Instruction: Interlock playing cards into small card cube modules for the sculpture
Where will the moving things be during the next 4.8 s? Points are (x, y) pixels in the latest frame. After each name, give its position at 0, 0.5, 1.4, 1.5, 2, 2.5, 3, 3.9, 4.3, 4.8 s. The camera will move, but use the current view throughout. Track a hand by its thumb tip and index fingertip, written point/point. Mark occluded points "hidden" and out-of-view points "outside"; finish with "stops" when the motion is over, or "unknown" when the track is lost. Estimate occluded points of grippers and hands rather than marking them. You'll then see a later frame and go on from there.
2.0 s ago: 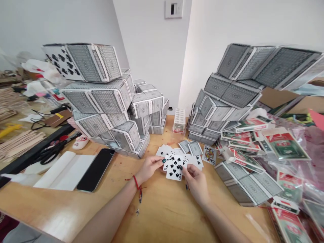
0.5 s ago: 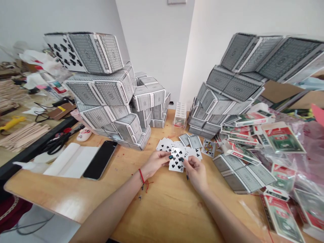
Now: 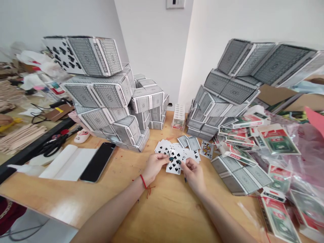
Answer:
pair of spade playing cards folded into a module: (175, 161) (174, 164) (179, 164) (177, 164) (181, 167) (180, 168) (176, 165) (176, 170) (174, 167) (172, 171)
left hand: (173, 160)/(171, 161) (169, 156)/(167, 164) (174, 166)/(173, 172) (172, 164)/(172, 170) (176, 169)/(176, 173) (175, 170)/(175, 175) (172, 166)/(170, 174) (170, 166)/(168, 176) (182, 166)/(182, 161) (178, 159)/(179, 161)
right hand: (181, 162)/(185, 169) (179, 164)/(185, 171) (183, 165)/(182, 167) (183, 165)/(181, 164) (183, 165)/(181, 163) (184, 164)/(182, 167) (182, 166)/(179, 163) (179, 165)/(182, 171) (180, 168)/(176, 164) (177, 169)/(175, 169)

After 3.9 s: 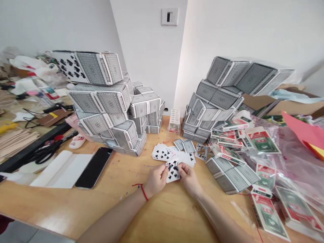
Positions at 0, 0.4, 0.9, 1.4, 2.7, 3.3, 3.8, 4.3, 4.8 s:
pair of spade playing cards folded into a module: (173, 172) (171, 169) (169, 173) (174, 164) (174, 165) (174, 170) (173, 172) (168, 174) (170, 175)
left hand: (167, 168)/(165, 178) (179, 167)/(179, 163) (175, 161)/(176, 163) (169, 162)/(169, 154) (169, 162)/(168, 154) (170, 163)/(170, 160) (170, 163)/(172, 163) (167, 165)/(173, 162) (174, 165)/(175, 165)
right hand: (176, 167)/(179, 173) (176, 170)/(173, 167) (174, 171)/(172, 171) (179, 166)/(180, 154) unknown

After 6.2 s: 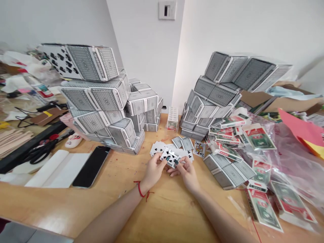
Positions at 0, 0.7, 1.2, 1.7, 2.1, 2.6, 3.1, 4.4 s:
pair of spade playing cards folded into a module: (171, 157) (172, 165) (170, 167) (170, 166) (170, 167) (167, 169) (169, 170) (169, 171)
left hand: (168, 159)/(167, 158) (167, 160)/(169, 156) (166, 160)/(168, 160) (165, 160)/(167, 159) (166, 161)/(168, 159) (164, 164)/(165, 164) (167, 162)/(168, 158) (171, 160)/(173, 164)
right hand: (177, 162)/(180, 163) (178, 160)/(177, 160) (174, 163)/(172, 161) (174, 164)/(170, 159) (175, 164)/(170, 158) (175, 165)/(168, 162) (173, 165)/(169, 169) (171, 168)/(166, 170)

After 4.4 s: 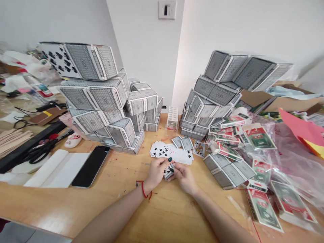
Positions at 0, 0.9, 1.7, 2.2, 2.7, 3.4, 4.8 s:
pair of spade playing cards folded into a module: (169, 171) (171, 162) (171, 167) (172, 157) (175, 162) (172, 164) (176, 162)
left hand: (171, 160)/(173, 164) (164, 160)/(168, 151) (167, 162)/(173, 159) (160, 158)/(161, 153) (171, 169)/(169, 167) (169, 171)/(168, 172) (168, 166)/(170, 163)
right hand: (171, 168)/(166, 170) (174, 163)/(172, 166) (175, 167)/(169, 163) (182, 158)/(175, 154) (179, 161)/(176, 154) (175, 164)/(173, 156) (172, 170)/(181, 159)

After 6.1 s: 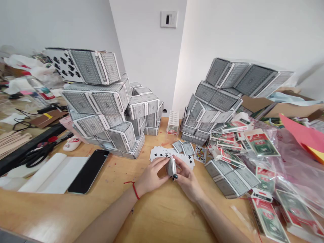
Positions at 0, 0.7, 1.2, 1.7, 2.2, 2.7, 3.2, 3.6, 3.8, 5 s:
pair of spade playing cards folded into a module: (172, 167) (172, 169) (171, 166) (170, 167) (168, 170) (171, 172) (171, 178) (170, 176) (171, 177) (192, 148)
spade playing card: (160, 154) (160, 154) (160, 154) (160, 154) (160, 154) (160, 154) (160, 154) (160, 154) (160, 154) (183, 162)
left hand: (169, 175)/(172, 159) (168, 174)/(172, 161) (166, 171)/(170, 158) (166, 172)/(171, 159) (170, 171)/(168, 163) (173, 171)/(169, 173) (168, 166)/(164, 178) (167, 164)/(164, 174) (169, 165)/(163, 175) (163, 165)/(166, 156)
right hand: (176, 176)/(173, 158) (176, 169)/(174, 175) (173, 174)/(171, 163) (173, 174)/(169, 166) (170, 175)/(172, 174) (170, 177)/(177, 178) (169, 180)/(171, 177) (172, 175)/(171, 177) (174, 174)/(171, 175) (182, 165)/(180, 161)

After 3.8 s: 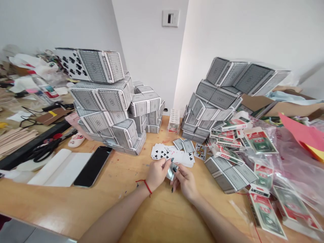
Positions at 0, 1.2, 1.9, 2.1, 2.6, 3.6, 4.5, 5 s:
pair of spade playing cards folded into a module: (172, 171) (192, 144) stops
spade playing card: (162, 153) (183, 157) (178, 157) (180, 157) (179, 157) (173, 162) stops
spade playing card: hidden (165, 155) (165, 155) (164, 153) (164, 153) (168, 168) (167, 161) (167, 162)
left hand: (169, 161)/(164, 171) (164, 161)/(167, 153) (165, 161)/(168, 153) (162, 160)/(167, 157) (157, 160)/(165, 154) (167, 161)/(168, 159) (168, 160)/(168, 163) (169, 161)/(168, 164)
right hand: (174, 169)/(172, 171) (183, 161)/(180, 157) (183, 160)/(181, 162) (185, 159)/(183, 158) (184, 160)/(182, 157) (179, 162)/(177, 163) (178, 162)/(180, 171) (177, 163)/(179, 170)

